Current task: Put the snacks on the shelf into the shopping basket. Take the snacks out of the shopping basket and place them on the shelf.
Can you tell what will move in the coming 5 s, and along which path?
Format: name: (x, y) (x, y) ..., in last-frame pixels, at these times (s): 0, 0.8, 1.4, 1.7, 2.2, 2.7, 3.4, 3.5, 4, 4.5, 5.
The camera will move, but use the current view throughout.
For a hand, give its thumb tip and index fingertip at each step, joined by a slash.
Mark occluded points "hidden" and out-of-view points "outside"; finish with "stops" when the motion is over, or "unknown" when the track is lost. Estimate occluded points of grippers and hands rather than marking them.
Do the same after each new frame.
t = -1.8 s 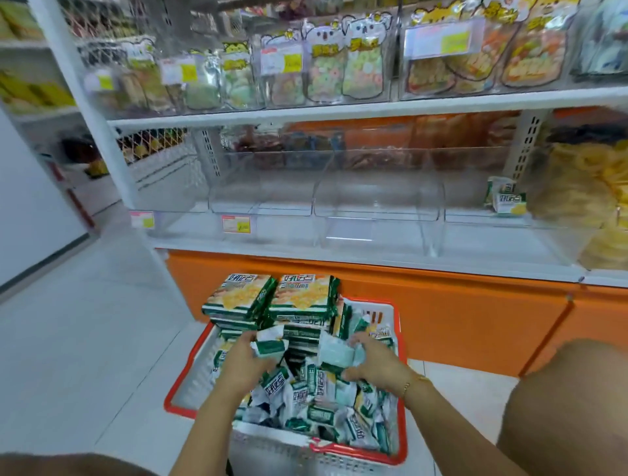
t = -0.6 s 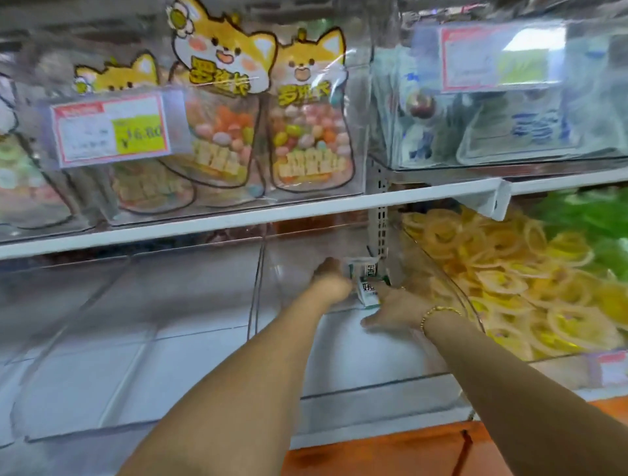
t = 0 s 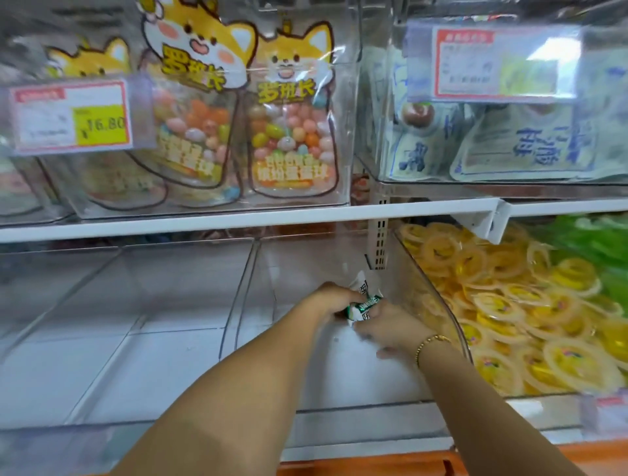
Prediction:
small green-white snack packet: (361, 289) outside outside outside hidden hidden hidden hidden hidden hidden hidden
small green-white snack packet: (361, 310) (254, 413) outside outside hidden hidden hidden hidden hidden hidden hidden
left hand: (368, 302)/(362, 306) outside outside outside outside outside outside outside unknown
right hand: (357, 326)/(362, 323) (268, 386)/(256, 404) outside outside outside outside outside outside unknown

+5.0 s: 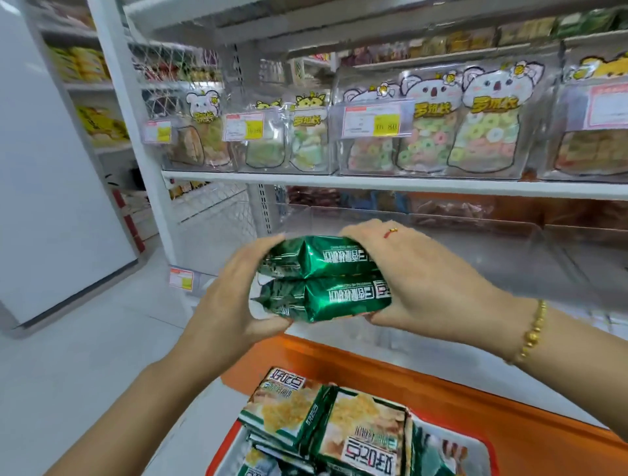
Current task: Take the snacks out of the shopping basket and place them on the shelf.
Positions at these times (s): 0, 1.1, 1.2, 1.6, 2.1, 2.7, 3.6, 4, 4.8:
large green cracker pack: (319, 256) (324, 225) (325, 221) (332, 222) stops
large green cracker pack: (329, 296) (328, 249) stops
large green cracker pack: (286, 407) (286, 407) (286, 407) (286, 407) (286, 406) (276, 418) (308, 432) (308, 416) (191, 190)
large green cracker pack: (365, 434) (365, 434) (365, 434) (365, 434) (364, 430) (352, 424) (336, 372) (300, 345) (208, 231)
left hand: (293, 321)/(292, 239) (296, 292)/(303, 286) (296, 291)/(303, 283) (289, 306)/(296, 310) (283, 419)/(243, 419) (265, 431)/(256, 439) (262, 343)/(299, 346) (228, 309)/(269, 304) (230, 266)/(235, 265)
right hand: (357, 309)/(335, 236) (329, 251)/(329, 230) (330, 245)/(332, 229) (316, 231)/(331, 239) (387, 447)/(416, 464) (373, 428)/(386, 418) (304, 313)/(319, 327) (292, 316)/(296, 320) (203, 229)/(197, 178)

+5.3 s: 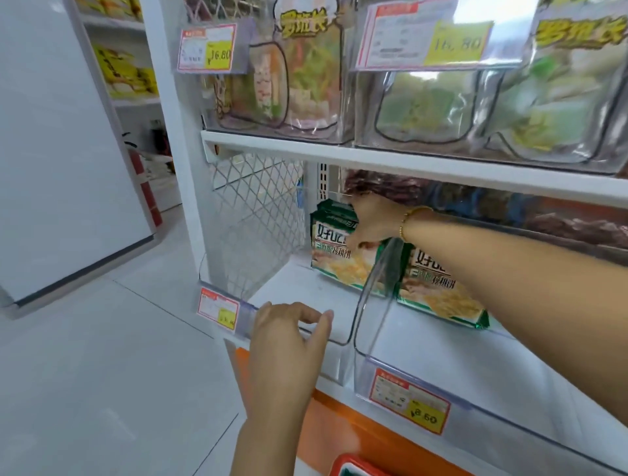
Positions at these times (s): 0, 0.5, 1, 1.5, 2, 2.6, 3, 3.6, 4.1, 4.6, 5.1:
large green cracker pack: outside outside outside outside outside outside outside (308, 168) (321, 224) (329, 239) (346, 245)
large green cracker pack: outside outside outside outside outside outside outside (285, 242) (327, 269) (326, 281) (332, 281)
left hand: (329, 309)/(325, 321) (325, 309)/(328, 317) outside outside outside outside unknown
right hand: (345, 239)/(346, 224) (375, 224)/(372, 225) outside outside outside outside unknown

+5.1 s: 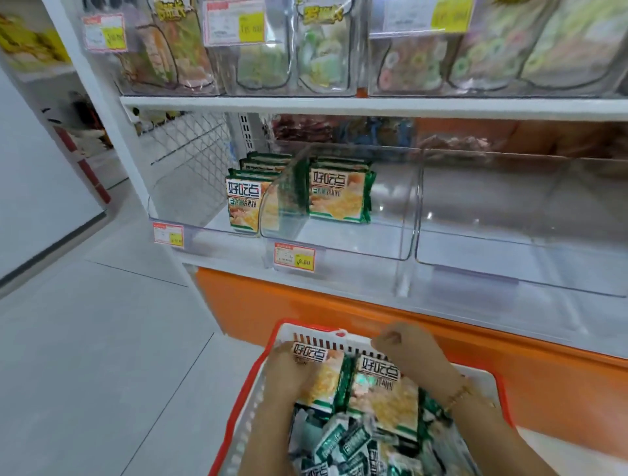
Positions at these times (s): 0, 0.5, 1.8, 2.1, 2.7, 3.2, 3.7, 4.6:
large green cracker pack: (319, 375) (317, 378) (273, 337) (260, 337) (314, 307) (376, 337) (358, 135) (324, 182)
large green cracker pack: (385, 396) (389, 391) (367, 340) (337, 341) (354, 269) (341, 267) (331, 187) (327, 217)
left hand: (319, 365)/(309, 360) (327, 385)/(311, 378) (288, 330)/(288, 337) (280, 322)/(297, 331) (331, 291)/(324, 266) (298, 252)/(307, 245) (306, 203)/(310, 215) (323, 248)/(315, 240)
right hand: (373, 338)/(380, 348) (391, 387)/(407, 388) (395, 360)/(385, 352) (385, 359)/(358, 318) (394, 304)/(384, 275) (415, 246)/(363, 236) (350, 198)/(340, 136) (340, 206)/(327, 172)

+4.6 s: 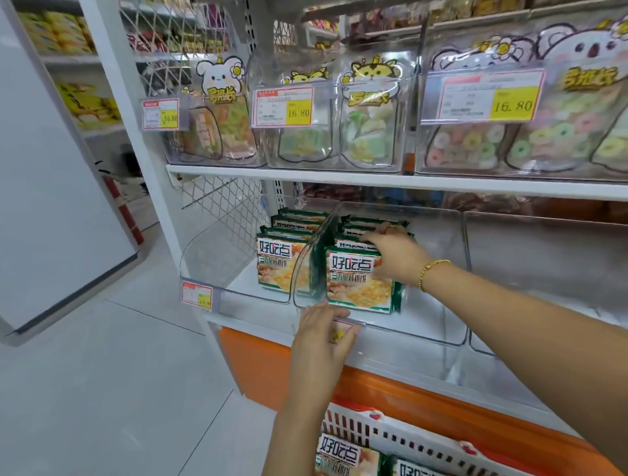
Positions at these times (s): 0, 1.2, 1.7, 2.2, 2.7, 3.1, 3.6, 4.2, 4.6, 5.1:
large green cracker pack: (345, 457) outside outside (327, 445) (328, 472) (366, 425) (388, 373) (239, 203) (238, 217) (256, 231)
large green cracker pack: (422, 470) outside outside (420, 472) outside outside (398, 460) (250, 245) (247, 262) (259, 274)
left hand: (361, 325)/(351, 314) (369, 468)/(310, 455) (350, 468)/(330, 466) (331, 439)/(316, 435) (352, 440)/(360, 463) outside/(401, 413) (392, 450)/(373, 359) (227, 259)/(213, 182) (224, 262)/(197, 217) (234, 273)/(225, 257)
right hand: (375, 271)/(361, 234) outside outside outside/(450, 454) (449, 435)/(433, 449) (468, 417)/(464, 443) outside/(382, 344) (276, 248)/(255, 177) (262, 268)/(256, 207) (268, 282)/(277, 235)

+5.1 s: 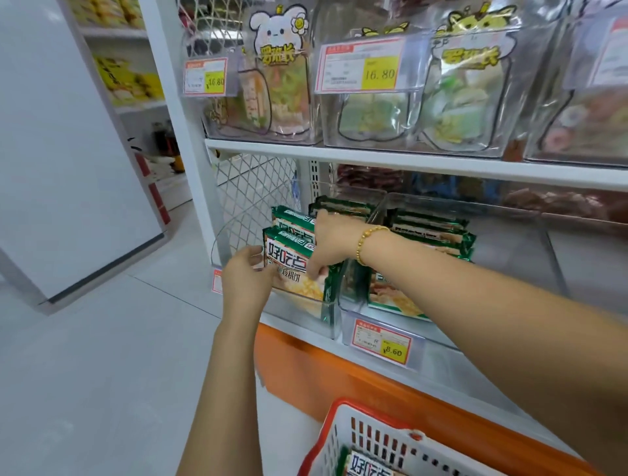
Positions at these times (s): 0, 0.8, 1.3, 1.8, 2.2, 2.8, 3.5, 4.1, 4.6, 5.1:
large green cracker pack: (296, 219) (307, 248) stops
large green cracker pack: (297, 267) (295, 282) stops
large green cracker pack: (371, 466) (371, 466) (371, 466) outside outside outside outside (432, 311) (406, 312) (457, 330)
large green cracker pack: outside outside outside outside outside outside outside (470, 265) (415, 266) (468, 292)
left hand: (271, 265)/(260, 246) (327, 305)/(330, 297) (397, 464)/(397, 445) outside/(388, 459) outside/(385, 458) outside outside/(575, 473) (408, 312)/(429, 273) (391, 300)/(401, 269) (468, 344)/(458, 398)
right hand: (309, 277)/(320, 226) (382, 314)/(381, 316) outside outside outside outside outside (475, 284)/(471, 246) (424, 287)/(426, 278) (569, 415)/outside

